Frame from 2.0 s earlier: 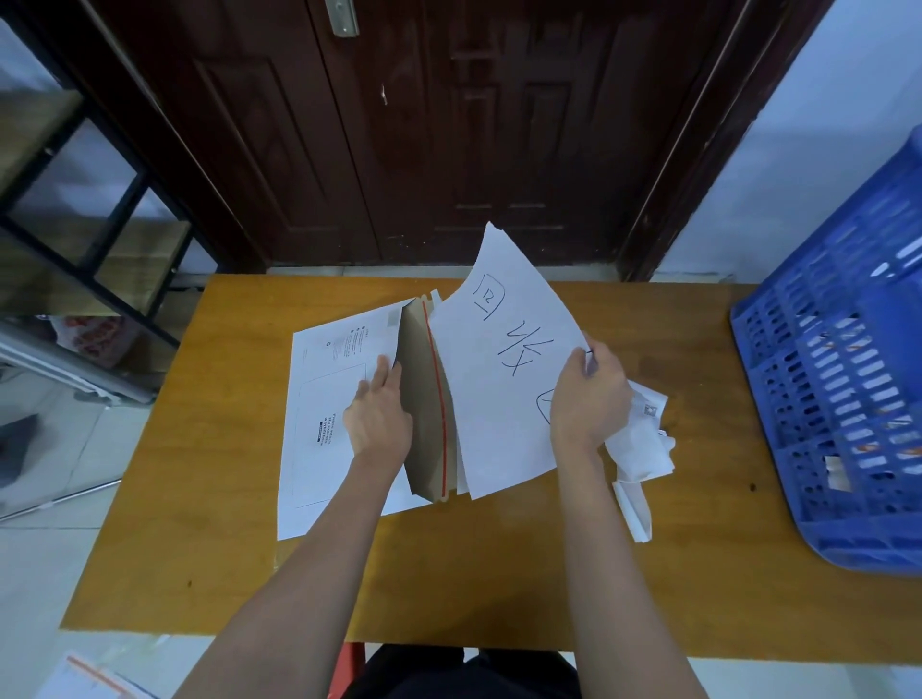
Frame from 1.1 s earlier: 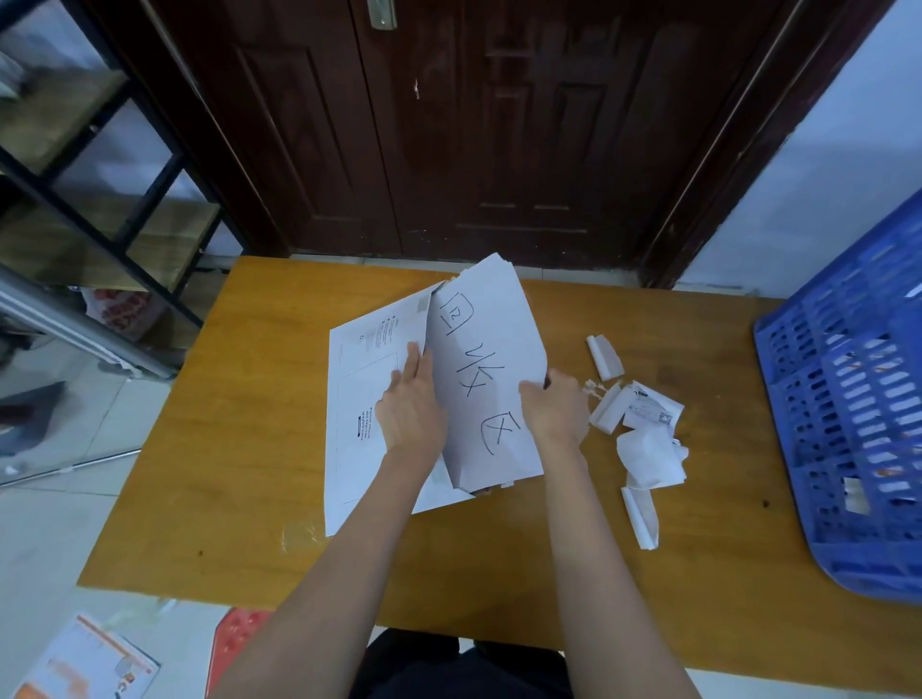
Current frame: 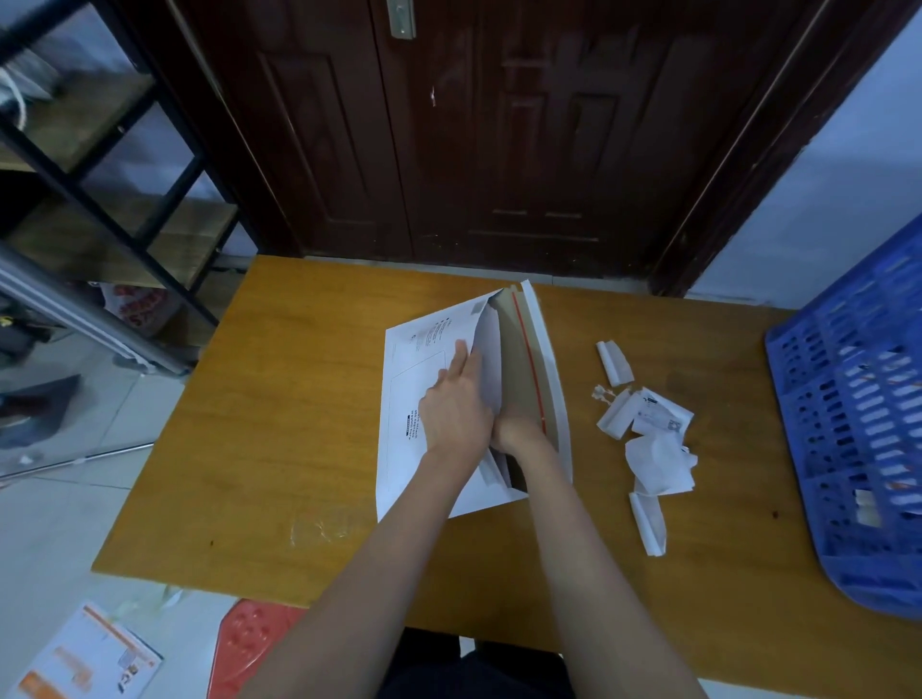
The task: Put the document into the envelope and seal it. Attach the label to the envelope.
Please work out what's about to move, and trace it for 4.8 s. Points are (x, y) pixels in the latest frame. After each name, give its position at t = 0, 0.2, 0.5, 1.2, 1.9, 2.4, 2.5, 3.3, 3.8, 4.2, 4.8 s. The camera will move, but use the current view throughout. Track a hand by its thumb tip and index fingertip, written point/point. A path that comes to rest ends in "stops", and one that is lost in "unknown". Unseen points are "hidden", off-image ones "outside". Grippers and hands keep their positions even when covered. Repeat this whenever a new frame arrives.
white and orange express envelope: (449, 408) (451, 409) (461, 426) (491, 473) (505, 479) (509, 487) (507, 488) (471, 489) (471, 486) (465, 482) (465, 482)
printed shipping label: (661, 415) (661, 415) (661, 415) (661, 415) (661, 415) (661, 415) (661, 415) (661, 415) (661, 415) (659, 416) (671, 380)
left hand: (469, 391)/(470, 335) (477, 393)/(478, 339) (535, 401)/(525, 367) (509, 492)/(473, 455) (414, 371)/(418, 399) (431, 397)/(410, 412) (430, 396)/(406, 410) (450, 412)/(429, 377) (448, 411)/(431, 370) (597, 385)/(607, 387) (666, 379)/(650, 350)
right hand: (491, 429)/(491, 437) (524, 394)/(545, 385) (558, 428)/(573, 408) (566, 414)/(544, 395) (542, 435)/(522, 408) (534, 457)/(522, 415) (533, 455)/(522, 413) (537, 449)/(556, 428) (537, 436)/(549, 420) (657, 435)/(657, 412) (699, 403)/(711, 380)

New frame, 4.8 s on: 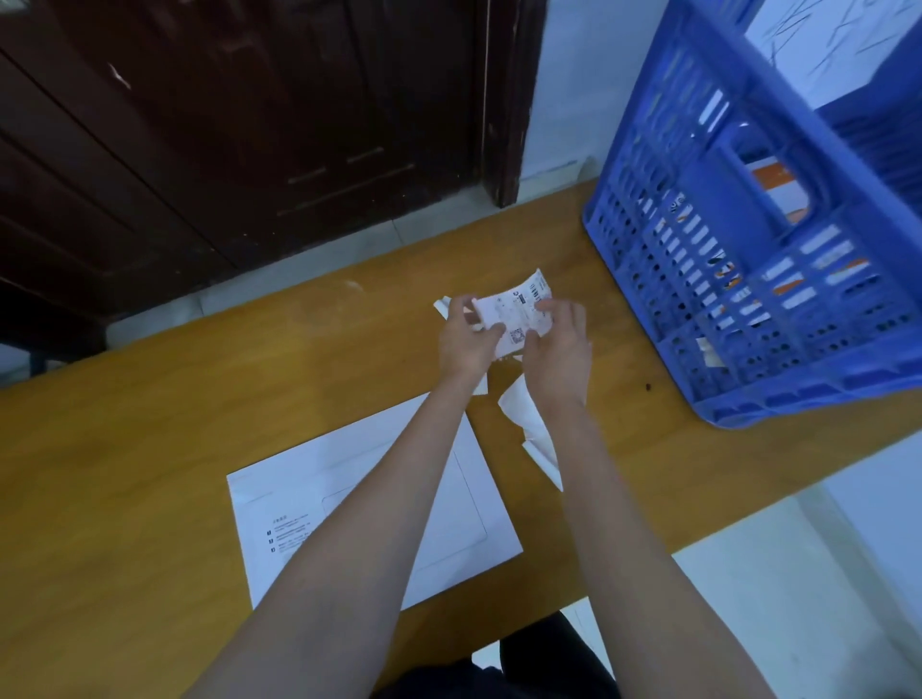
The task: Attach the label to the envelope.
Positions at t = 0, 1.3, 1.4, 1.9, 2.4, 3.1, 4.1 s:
printed shipping label: (513, 313) (468, 450) (472, 460) (470, 447) (455, 458) (446, 463) (450, 444)
left hand: (502, 322)/(477, 297) (468, 440)/(466, 443) (466, 447)/(464, 439) (447, 424)/(447, 448) (433, 427)/(431, 451) (424, 416)/(435, 451) (438, 409)/(443, 457)
right hand: (539, 334)/(540, 306) (458, 422)/(466, 420) (453, 431)/(460, 429) (445, 449)/(448, 451) (454, 440)/(452, 461) (433, 441)/(433, 466) (444, 432)/(438, 467)

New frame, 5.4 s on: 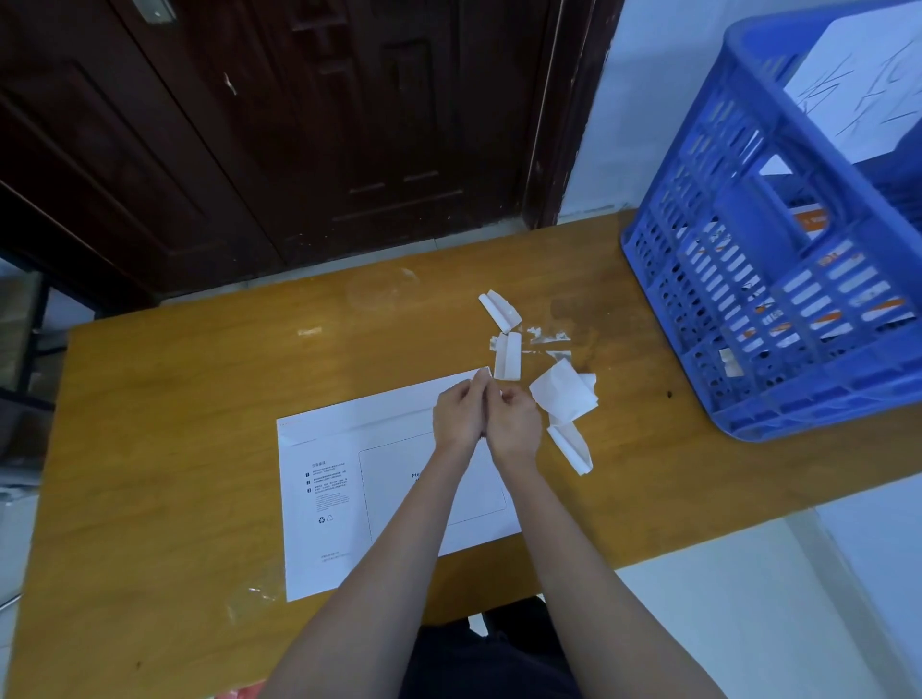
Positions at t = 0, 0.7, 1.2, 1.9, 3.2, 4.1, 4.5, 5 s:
printed shipping label: hidden (494, 434) (490, 434) (501, 433) (523, 438) (512, 475) (545, 470) (570, 465)
white label backing paper: hidden (461, 415) (440, 417) (429, 400) (436, 381) (475, 360) (549, 361) (573, 362)
left hand: (483, 366)/(499, 397) (449, 392)/(446, 408) (422, 396)/(411, 418) (404, 378)/(394, 405) (411, 354)/(408, 387) (484, 327)/(458, 331) (546, 316)/(580, 347) (556, 326)/(585, 344)
right hand: (493, 375)/(486, 402) (513, 397)/(516, 414) (515, 411)/(523, 429) (529, 411)/(534, 427) (546, 426)/(544, 442) (522, 449)/(507, 465) (558, 427)/(539, 442) (599, 422)/(576, 433)

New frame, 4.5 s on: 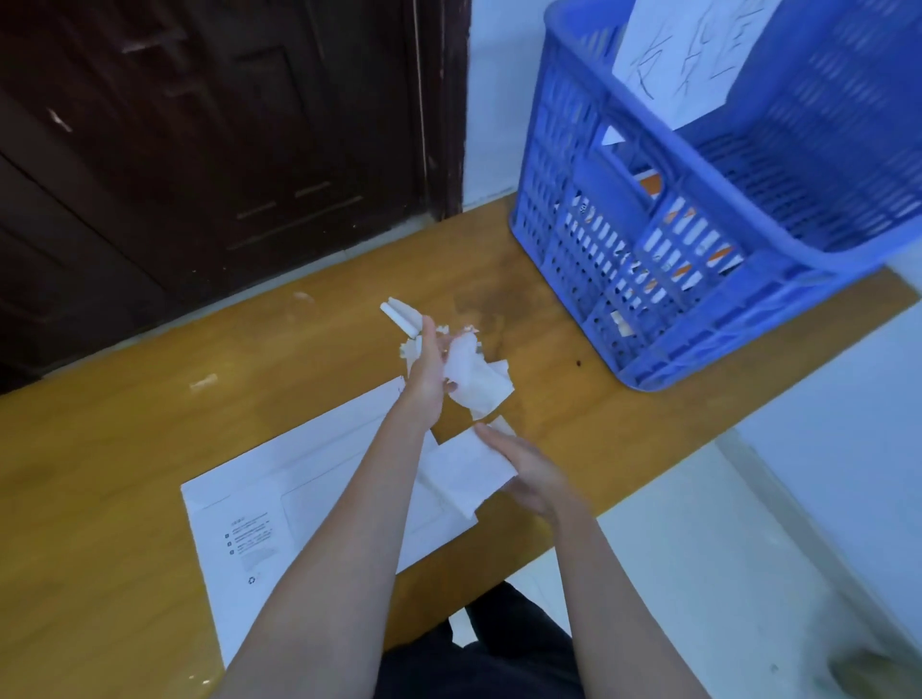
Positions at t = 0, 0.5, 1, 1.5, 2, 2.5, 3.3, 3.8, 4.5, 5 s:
printed shipping label: (467, 468) (490, 458) (436, 360) (352, 482) (352, 497) (352, 497) stops
white label backing paper: (461, 356) (486, 352) (473, 321) stops
left hand: (439, 316)/(479, 339) (452, 324)/(485, 334) (431, 339)/(453, 372) (334, 467)/(342, 474) (331, 485)/(329, 512) (334, 496)/(327, 492) (329, 494)/(325, 475) (330, 493)/(323, 475) (337, 496)/(323, 476) (361, 521)/(319, 471)
right hand: (469, 424)/(459, 441) (507, 410)/(492, 425) (441, 368)/(453, 378) (369, 461)/(368, 458) (366, 478)/(364, 469) (364, 475)/(350, 466) (369, 472)/(359, 458) (367, 473)/(358, 457) (370, 480)/(358, 451) (385, 494)/(366, 450)

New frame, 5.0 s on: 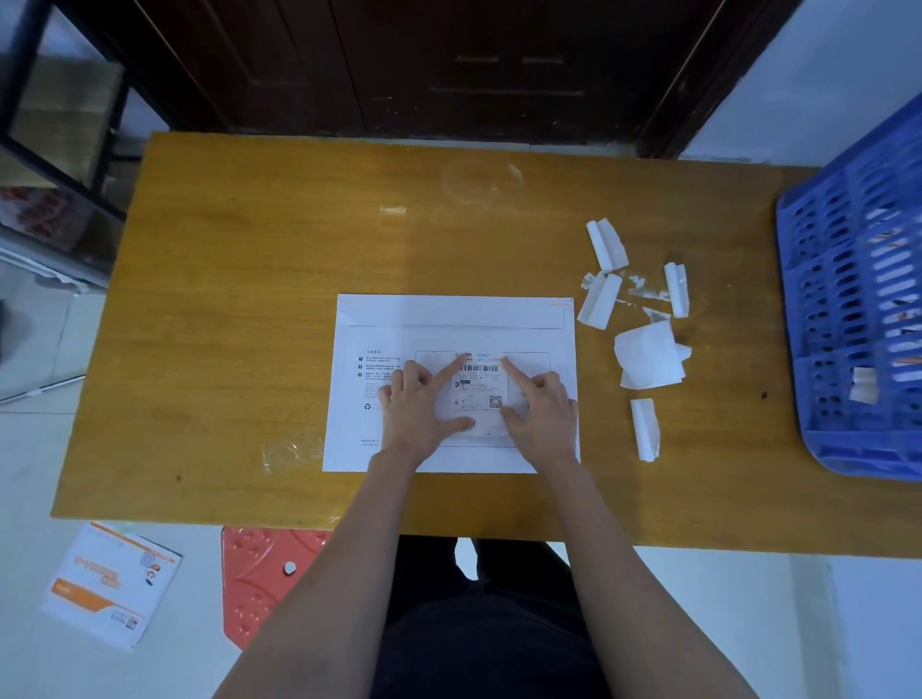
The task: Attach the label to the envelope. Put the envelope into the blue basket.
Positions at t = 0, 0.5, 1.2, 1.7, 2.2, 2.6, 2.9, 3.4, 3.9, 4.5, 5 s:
white and orange express envelope: (454, 380) (454, 380) (454, 380) (460, 382) (463, 370) (439, 356) (492, 300) (455, 363) (467, 375) (527, 283) outside
left hand: (474, 415)/(459, 351) (463, 444)/(417, 359) (453, 416)/(432, 360) (384, 386)/(314, 391) (500, 323)/(452, 319) (527, 321)/(520, 327) (492, 239)/(508, 243) (353, 360)/(346, 355) (371, 349)/(351, 369) (404, 230)/(396, 243) outside
right hand: (505, 404)/(508, 356) (501, 443)/(519, 357) (530, 407)/(542, 347) (536, 414)/(591, 395) (546, 367)/(539, 358) (544, 327)/(520, 340) (533, 330)/(496, 366) (567, 349)/(573, 347) (582, 346)/(599, 344) (698, 272)/(699, 267) outside

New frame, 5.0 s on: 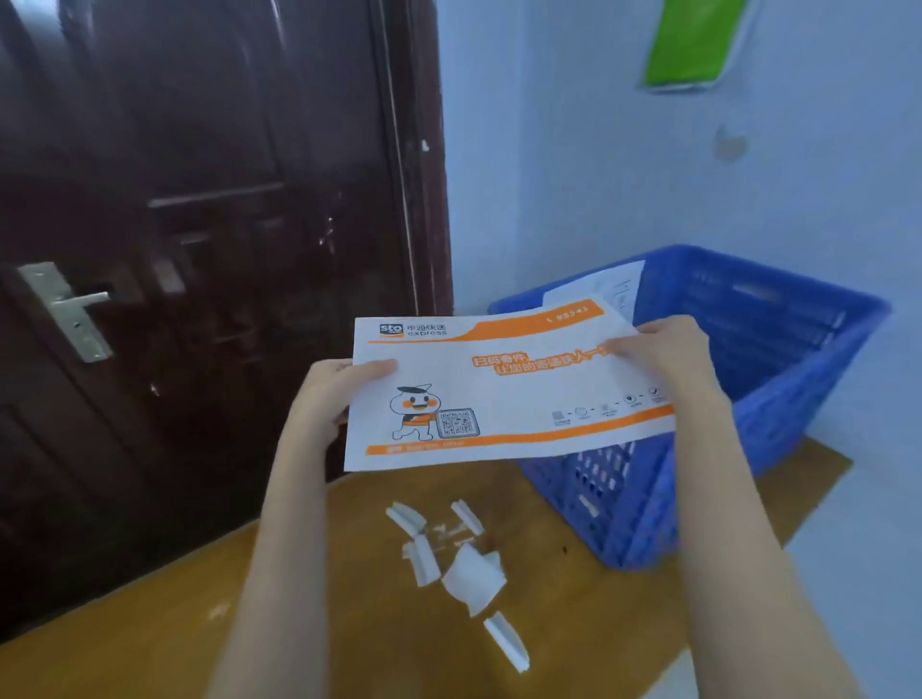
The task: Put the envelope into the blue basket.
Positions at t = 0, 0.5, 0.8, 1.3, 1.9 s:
white and orange express envelope: (501, 385) (697, 337) (702, 320) (649, 359) (632, 402)
left hand: (398, 368)/(391, 377) (619, 330)/(606, 330) (634, 319)/(608, 325) (598, 364)/(577, 377) (586, 413)/(576, 424)
right hand: (606, 346)/(628, 349) (800, 304)/(819, 303) (785, 287)/(804, 285) (689, 334)/(700, 333) (660, 380)/(674, 374)

